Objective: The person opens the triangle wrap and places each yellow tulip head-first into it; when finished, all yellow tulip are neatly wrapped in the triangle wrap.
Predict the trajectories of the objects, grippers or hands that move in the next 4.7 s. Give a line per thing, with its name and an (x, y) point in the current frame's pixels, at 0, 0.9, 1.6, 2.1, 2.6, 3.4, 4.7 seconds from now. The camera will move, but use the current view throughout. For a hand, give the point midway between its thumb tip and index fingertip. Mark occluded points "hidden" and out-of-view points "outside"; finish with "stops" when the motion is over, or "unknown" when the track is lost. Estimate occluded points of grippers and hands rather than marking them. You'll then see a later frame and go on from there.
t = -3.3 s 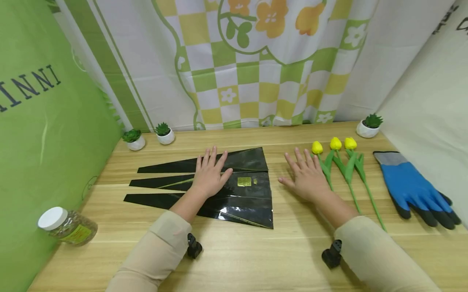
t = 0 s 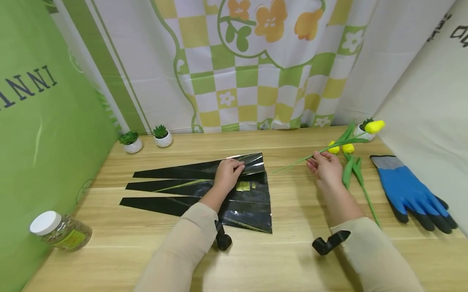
yellow artificial tulip: (330, 148) (299, 153) (282, 154) (280, 154) (279, 154) (278, 158) (277, 164)
right hand: (318, 152) (284, 158) (268, 160) (266, 160) (278, 156) (301, 151) (301, 160)

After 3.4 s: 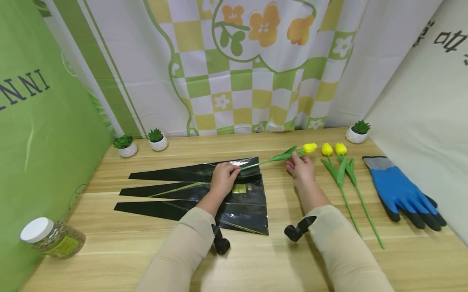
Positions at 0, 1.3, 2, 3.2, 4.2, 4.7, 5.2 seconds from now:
yellow artificial tulip: (273, 160) (272, 166) (275, 164) (256, 165) (250, 165) (247, 166) (243, 167)
right hand: (296, 153) (296, 161) (297, 156) (274, 159) (285, 152) (283, 156) (270, 159)

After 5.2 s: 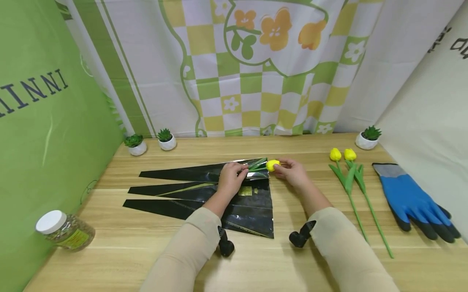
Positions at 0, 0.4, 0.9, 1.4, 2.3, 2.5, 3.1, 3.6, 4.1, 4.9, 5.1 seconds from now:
yellow artificial tulip: (250, 170) (249, 169) (247, 169) (247, 169) (242, 167) (240, 166) (240, 163) (240, 163) (237, 163) (227, 164) (227, 164)
yellow artificial tulip: (349, 193) (349, 193) (349, 193) (349, 193) (349, 193) (349, 193) (350, 195) (349, 195) (344, 193) (324, 173) (322, 171)
left hand: (252, 168) (252, 167) (253, 167) (253, 168) (249, 162) (247, 161) (246, 159) (246, 160) (248, 162) (265, 187) (265, 189)
right hand: (278, 162) (273, 165) (267, 167) (271, 168) (332, 176) (343, 181) (352, 196) (351, 197) (346, 194) (325, 180) (320, 178)

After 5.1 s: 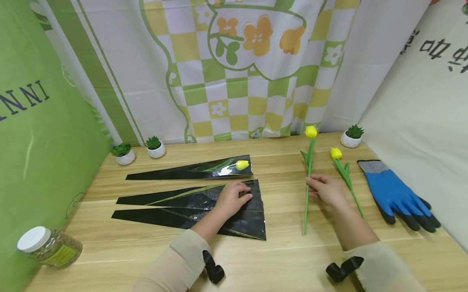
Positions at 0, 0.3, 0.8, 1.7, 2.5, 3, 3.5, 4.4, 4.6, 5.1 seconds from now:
yellow artificial tulip: (309, 170) (309, 169) (311, 169) (311, 173) (281, 178) (275, 179) (274, 184) stops
right hand: (308, 177) (305, 175) (306, 173) (305, 173) (273, 180) (268, 182) (269, 186) (304, 175) stops

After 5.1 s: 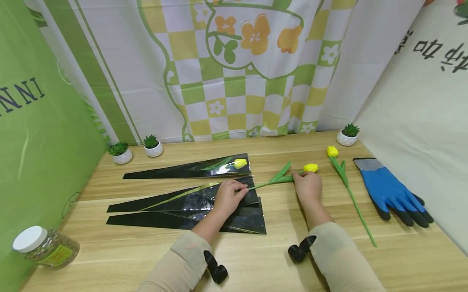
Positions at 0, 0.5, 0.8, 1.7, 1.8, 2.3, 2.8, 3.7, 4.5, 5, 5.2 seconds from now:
yellow artificial tulip: (271, 182) (271, 182) (269, 179) (258, 181) (256, 181) (254, 183) (254, 183) (249, 185) (237, 188) (228, 189) (226, 189)
right hand: (299, 173) (300, 169) (299, 167) (286, 170) (283, 171) (281, 172) (289, 169) (293, 173) (269, 178) (261, 181) (259, 181)

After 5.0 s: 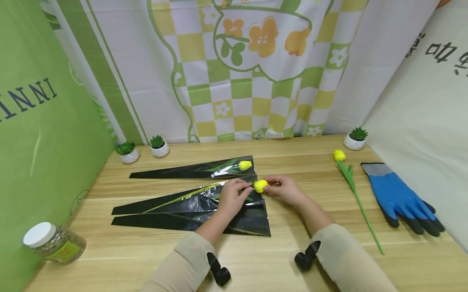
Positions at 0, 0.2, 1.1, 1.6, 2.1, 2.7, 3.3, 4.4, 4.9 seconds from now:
yellow artificial tulip: (233, 191) (231, 191) (220, 190) (220, 186) (219, 183) stops
yellow artificial tulip: (355, 191) (355, 191) (355, 191) (355, 191) (355, 191) (356, 193) (349, 191) (313, 174) (312, 176)
black triangular flower wrap: (198, 200) (198, 200) (198, 197) (199, 190) stops
right hand: (266, 184) (264, 184) (270, 181) (308, 185) (349, 191) (359, 199) (352, 195) (308, 180) (308, 180)

